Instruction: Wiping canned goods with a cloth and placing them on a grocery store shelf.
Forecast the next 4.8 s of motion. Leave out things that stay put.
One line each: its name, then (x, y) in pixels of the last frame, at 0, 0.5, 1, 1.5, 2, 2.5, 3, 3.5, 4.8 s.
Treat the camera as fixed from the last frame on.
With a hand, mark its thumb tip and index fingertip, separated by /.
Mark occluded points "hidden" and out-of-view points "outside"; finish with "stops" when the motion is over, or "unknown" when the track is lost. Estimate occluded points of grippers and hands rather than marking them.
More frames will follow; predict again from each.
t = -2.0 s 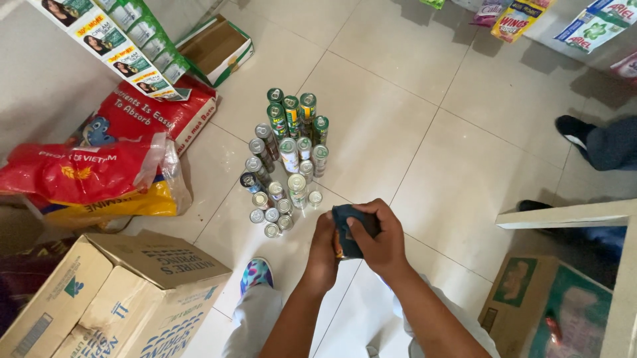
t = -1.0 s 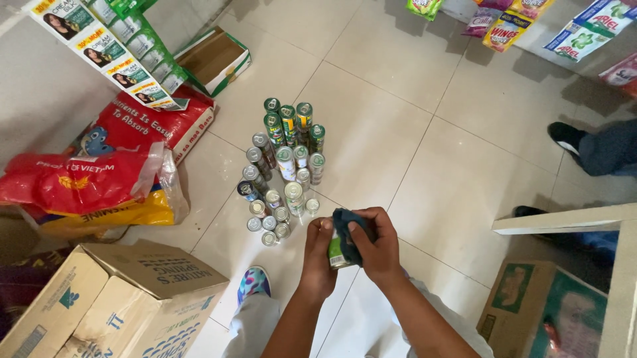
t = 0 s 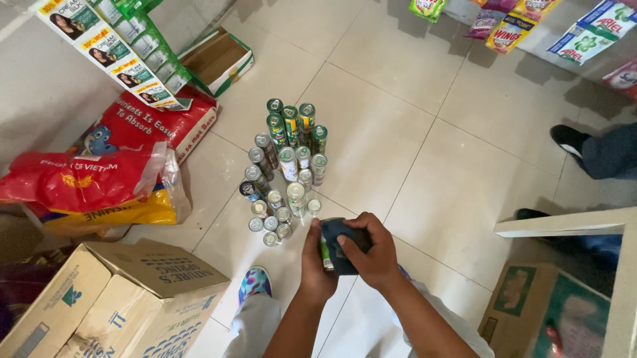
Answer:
green and yellow Fresca can: (332, 246) (326, 240) (326, 240) (349, 249) (331, 242) (330, 241) (329, 240) (329, 241) (336, 247)
dark blue cloth: (344, 245) (337, 253) (337, 254) (359, 232) (339, 252) (341, 250) (342, 248) (342, 250) (347, 242)
left hand: (311, 223)/(335, 225) (300, 220)/(324, 222) (300, 221)/(324, 222) (327, 228)/(346, 229) (307, 227)/(338, 225) (307, 223)/(333, 223) (306, 221)/(330, 221) (307, 221)/(332, 224) (316, 224)/(335, 226)
right hand: (342, 239)/(349, 228) (334, 246)/(338, 234) (333, 248)/(337, 237) (357, 225)/(362, 215) (336, 246)/(342, 237) (338, 243)/(342, 233) (338, 242)/(343, 231) (339, 244)/(344, 234) (345, 236)/(351, 226)

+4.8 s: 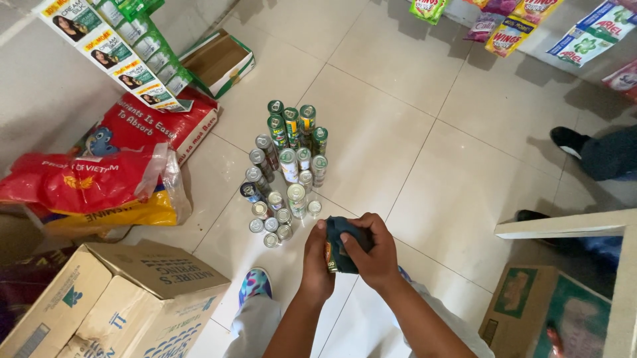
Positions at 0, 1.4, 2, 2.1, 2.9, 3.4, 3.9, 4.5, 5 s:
green and yellow Fresca can: (336, 248) (335, 247) (342, 245) (339, 245) (329, 241) (347, 248) (323, 242) (345, 247) (324, 242)
dark blue cloth: (347, 243) (346, 243) (355, 236) (352, 238) (344, 249) (355, 237) (335, 256) (355, 238) (334, 257)
left hand: (317, 224)/(336, 226) (313, 223)/(333, 227) (321, 222)/(345, 229) (320, 223)/(340, 227) (306, 221)/(331, 226) (328, 224)/(346, 227) (294, 221)/(324, 222) (326, 223)/(337, 232) (298, 222)/(330, 220)
right hand: (345, 236)/(352, 226) (343, 235)/(350, 228) (355, 229)/(358, 220) (351, 232)/(355, 223) (341, 242)/(347, 233) (355, 230)/(359, 223) (331, 253)/(338, 240) (354, 229)/(360, 221) (328, 257)/(337, 240)

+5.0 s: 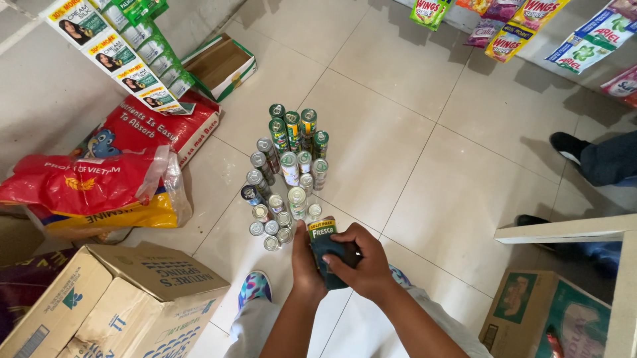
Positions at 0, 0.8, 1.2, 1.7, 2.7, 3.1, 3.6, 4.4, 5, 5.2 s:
green and yellow Fresca can: (323, 244) (331, 250) (326, 246) (327, 246) (330, 251) (331, 245) (347, 250) (345, 254) (331, 248) (327, 245)
dark blue cloth: (333, 259) (342, 248) (335, 255) (336, 255) (342, 250) (343, 252) (356, 241) (355, 240) (343, 255) (340, 260)
left hand: (298, 224)/(330, 222) (309, 227)/(335, 228) (302, 227)/(336, 224) (304, 228)/(335, 225) (305, 226)/(335, 228) (307, 224)/(335, 230) (329, 226)/(345, 229) (322, 228)/(343, 234) (306, 226)/(331, 230) (301, 227)/(327, 229)
right hand: (328, 258)/(336, 242) (336, 244)/(346, 234) (330, 256)/(341, 241) (332, 253)/(342, 242) (335, 247)/(344, 236) (339, 247)/(346, 237) (353, 233)/(362, 224) (352, 233)/(362, 224) (339, 249)/(347, 240) (335, 255)/(343, 244)

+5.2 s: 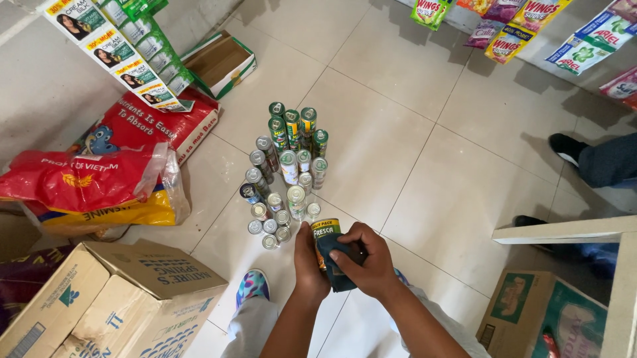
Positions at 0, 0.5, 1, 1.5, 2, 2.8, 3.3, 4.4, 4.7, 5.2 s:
green and yellow Fresca can: (327, 245) (352, 252) (338, 250) (336, 243) (331, 242) (346, 250) (334, 241) (341, 240) (348, 246) (324, 239)
dark blue cloth: (340, 260) (363, 242) (350, 245) (345, 257) (339, 255) (359, 240) (345, 259) (348, 250) (364, 239) (337, 256)
left hand: (301, 226)/(327, 228) (337, 229)/(348, 234) (317, 226)/(340, 231) (313, 223)/(344, 228) (306, 222)/(332, 218) (332, 225)/(350, 226) (309, 223)/(338, 228) (319, 221)/(342, 214) (341, 228)/(348, 215) (297, 223)/(329, 218)
right hand: (335, 254)/(343, 244) (361, 230)/(372, 220) (344, 240)/(354, 232) (342, 251)/(349, 244) (333, 252)/(345, 237) (357, 230)/(371, 221) (340, 251)/(352, 239) (345, 244)/(359, 235) (363, 228)/(377, 213) (330, 253)/(332, 234)

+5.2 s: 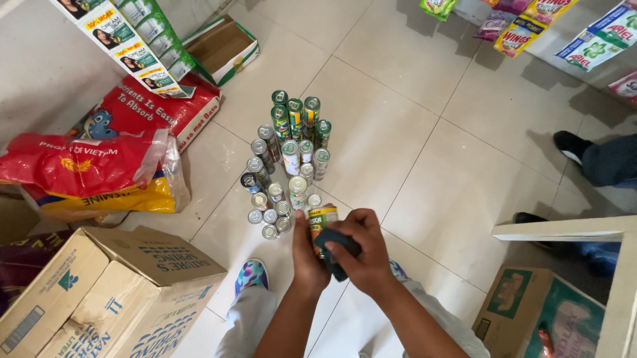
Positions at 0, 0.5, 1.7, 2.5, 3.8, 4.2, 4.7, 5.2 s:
green and yellow Fresca can: (323, 232) (352, 244) (348, 244) (345, 225) (341, 230) (344, 234) (335, 231) (348, 239)
dark blue cloth: (337, 250) (367, 233) (363, 234) (367, 227) (363, 230) (354, 234) (357, 238) (361, 237)
left hand: (297, 215)/(329, 211) (347, 225)/(351, 215) (344, 224)/(348, 218) (350, 225)/(338, 197) (350, 234)/(339, 210) (350, 235)/(344, 214) (342, 231)/(330, 211) (355, 249)/(350, 223)
right hand: (329, 246)/(332, 227) (364, 220)/(376, 208) (358, 222)/(368, 215) (364, 215)/(371, 202) (352, 226)/(355, 216) (348, 231)/(348, 220) (348, 233)/(353, 230) (354, 237)/(356, 225)

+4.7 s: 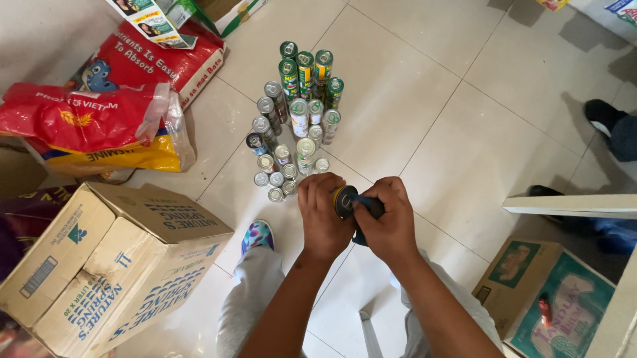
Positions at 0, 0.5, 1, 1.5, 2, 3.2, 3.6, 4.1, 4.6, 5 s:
green and yellow Fresca can: (344, 202) (357, 211) (350, 200) (352, 202) (353, 205) outside outside outside outside outside
dark blue cloth: (367, 211) (372, 210) (372, 205) (366, 207) (364, 210) outside outside outside outside outside
left hand: (351, 202)/(340, 181) (364, 221)/(361, 194) (361, 206)/(348, 181) (360, 203)/(352, 182) (364, 209)/(353, 185) outside/(375, 340) outside outside outside outside
right hand: (358, 205)/(364, 201) (365, 209)/(367, 197) (361, 204)/(366, 192) (358, 206)/(359, 194) (356, 213)/(356, 201) outside outside outside outside outside

